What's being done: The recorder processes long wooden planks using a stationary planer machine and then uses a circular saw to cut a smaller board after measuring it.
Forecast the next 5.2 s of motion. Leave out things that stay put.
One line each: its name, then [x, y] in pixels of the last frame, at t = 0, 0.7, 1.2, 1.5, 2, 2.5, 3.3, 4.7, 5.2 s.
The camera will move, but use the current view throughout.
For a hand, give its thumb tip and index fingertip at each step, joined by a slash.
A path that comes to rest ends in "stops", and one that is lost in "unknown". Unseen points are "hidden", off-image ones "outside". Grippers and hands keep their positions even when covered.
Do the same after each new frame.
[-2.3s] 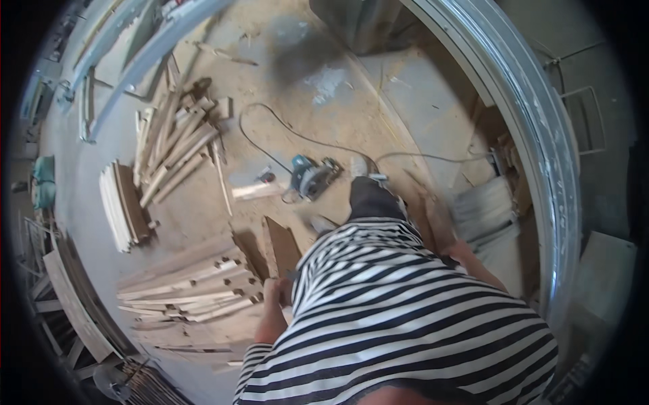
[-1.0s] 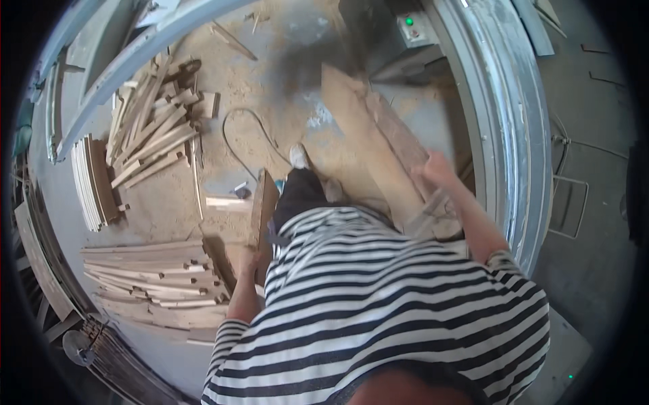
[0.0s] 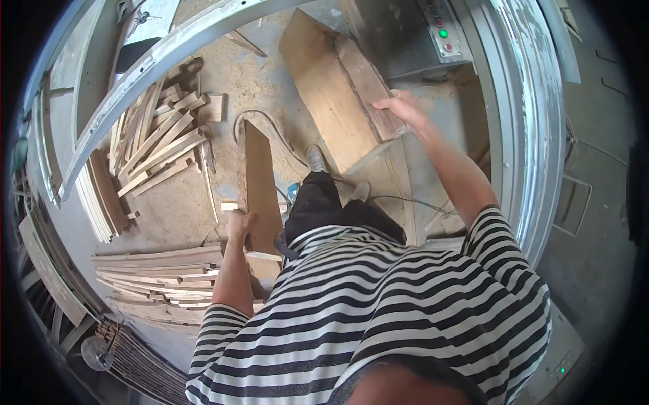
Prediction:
light wooden plank: [258, 192] [272, 194] [455, 91] [539, 141] [526, 78] [535, 25] outside outside outside
bark-edged wooden boards: [333, 91] [339, 55] [339, 55] [339, 55] [339, 55] [339, 55] [339, 55] hidden hidden
metal sliding saw table with crosscut fence: [519, 61] [519, 61] [519, 61] [519, 61] [519, 61] [481, 59] [447, 7] [442, 3] outside
left hand: [254, 216]/[244, 219] [267, 241]/[251, 235] [406, 226]/[394, 200] [514, 161]/[508, 127] [508, 79]/[502, 68] outside outside outside outside
right hand: [378, 106]/[379, 101] [410, 170]/[409, 168] [409, 179]/[403, 157] [510, 202]/[517, 174] [537, 136]/[531, 126] [540, 85]/[536, 79] [527, 13]/[524, 13] [530, 2]/[529, 6] [527, 1]/[528, 5]

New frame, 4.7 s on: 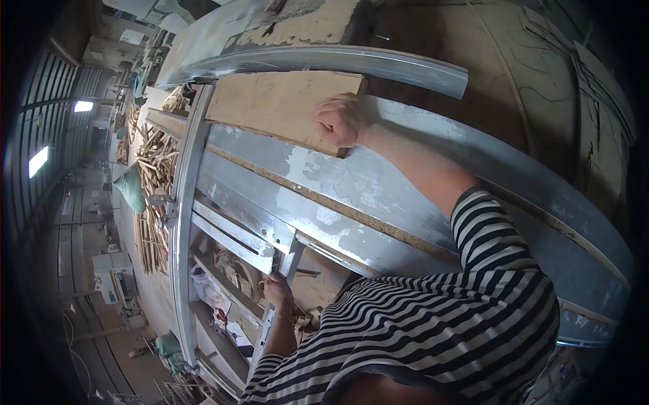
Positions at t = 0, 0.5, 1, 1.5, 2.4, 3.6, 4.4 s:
metal sliding saw table with crosscut fence: [330, 197] [323, 203] [324, 195] [326, 195] [337, 202] [333, 179] [338, 177]
left hand: [271, 273]/[277, 277] [267, 274]/[271, 278] [269, 274]/[265, 270] [278, 278]/[270, 271] [278, 272]/[268, 267] [285, 272]/[279, 270] [289, 272]/[282, 271]

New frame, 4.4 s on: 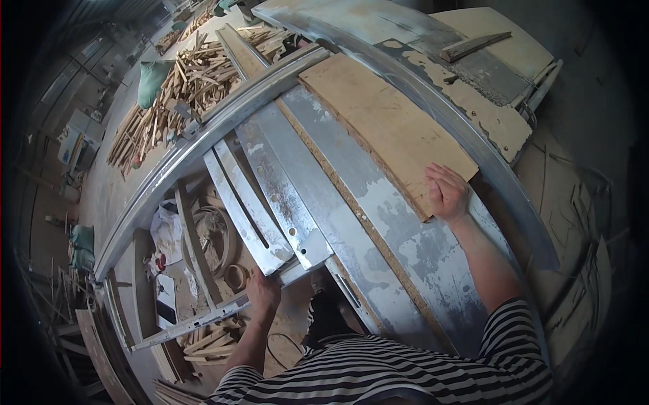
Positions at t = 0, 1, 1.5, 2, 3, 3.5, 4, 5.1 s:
light wooden plank: [385, 124] [385, 128] [386, 130] [387, 125] [414, 132] [410, 131] [410, 136] [394, 125]
metal sliding saw table with crosscut fence: [365, 218] [366, 225] [366, 225] [366, 225] [366, 225] [366, 225] [353, 238] [361, 226]
left hand: [272, 275]/[265, 270] [339, 116]/[323, 107] [342, 116]/[326, 104] [340, 113]/[325, 104] [327, 137]/[320, 127] [234, 261]/[226, 257] [241, 264]/[240, 267] [251, 266]/[253, 274]
right hand: [434, 181]/[429, 179] [473, 165]/[476, 161] [474, 165]/[475, 163] [473, 158]/[474, 157] [415, 187]/[414, 188] [413, 186]/[411, 185] [411, 190]/[410, 191] [409, 207]/[406, 184]

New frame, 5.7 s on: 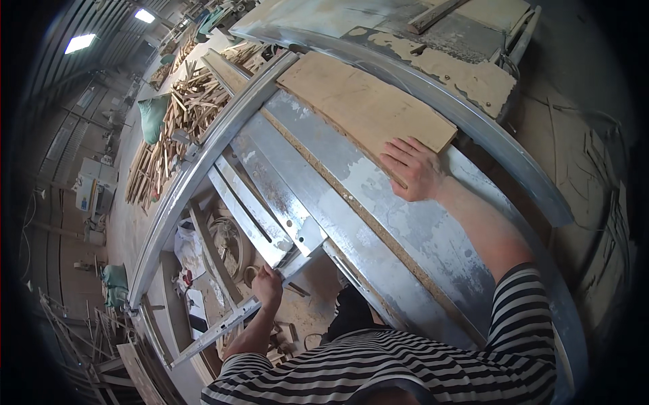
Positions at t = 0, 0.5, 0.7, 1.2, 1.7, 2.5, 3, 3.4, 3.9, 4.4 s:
light wooden plank: [360, 106] [363, 107] [363, 109] [365, 109] [371, 114] [366, 112] [367, 112] [368, 112] [369, 114] [373, 116]
metal sliding saw table with crosscut fence: [362, 206] [361, 204] [358, 201] [357, 198] [355, 200] [351, 190] stops

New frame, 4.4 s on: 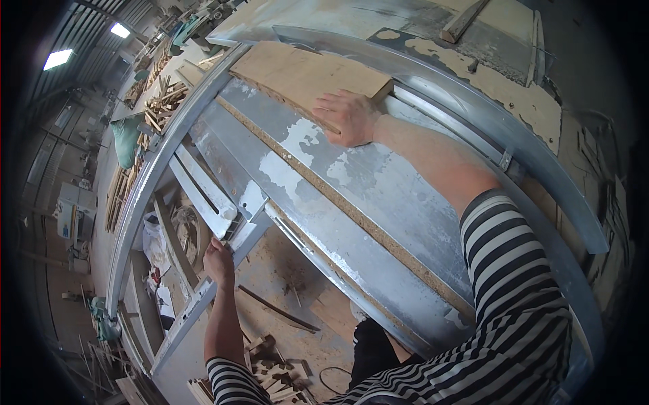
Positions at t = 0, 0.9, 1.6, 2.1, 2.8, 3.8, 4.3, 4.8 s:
light wooden plank: [306, 77] [309, 81] [308, 80] [307, 82] [301, 85] [291, 103] [288, 107] [293, 109]
metal sliding saw table with crosscut fence: [302, 162] [298, 159] [298, 154] [298, 150] [309, 143] [322, 170] [334, 209] [334, 209]
left hand: [214, 237]/[220, 247] [211, 237]/[216, 245] [210, 236]/[214, 243] [210, 235]/[215, 242] [214, 235]/[219, 241] [216, 238]/[211, 235] [308, 53]/[311, 47] [296, 48]/[300, 45]
right hand: [329, 130]/[317, 111] [327, 129]/[316, 109] [327, 127]/[315, 108] [327, 126]/[315, 107] [332, 124]/[319, 104] [308, 178]/[298, 160] [332, 188]/[317, 170] [331, 193]/[319, 176]

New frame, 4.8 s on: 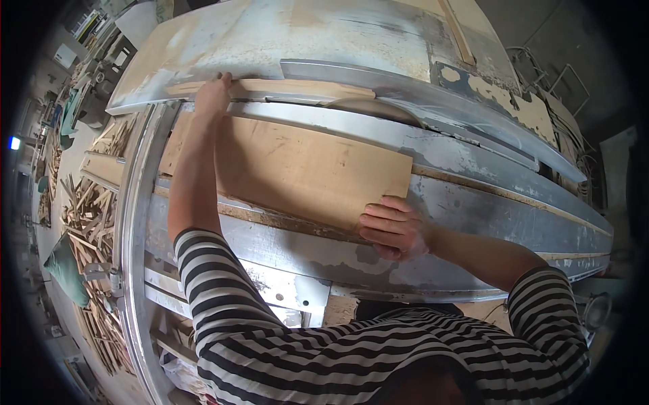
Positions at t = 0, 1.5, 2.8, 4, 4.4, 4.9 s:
light wooden plank: [284, 170] [278, 166] [468, 240] [438, 212] [441, 218] [473, 238]
metal sliding saw table with crosscut fence: [340, 248] [340, 248] [340, 248] [316, 212] [311, 212] [354, 228]
left hand: [226, 86]/[228, 81] [350, 238]/[317, 222] [243, 329]/[225, 323] [301, 331]/[282, 340] [286, 337]/[265, 343] [357, 223]/[332, 215]
right hand: [380, 239]/[366, 231] [379, 162]/[390, 134] [541, 220]/[535, 214] [537, 214]/[534, 209] [532, 217]/[530, 212] [530, 223]/[532, 213]

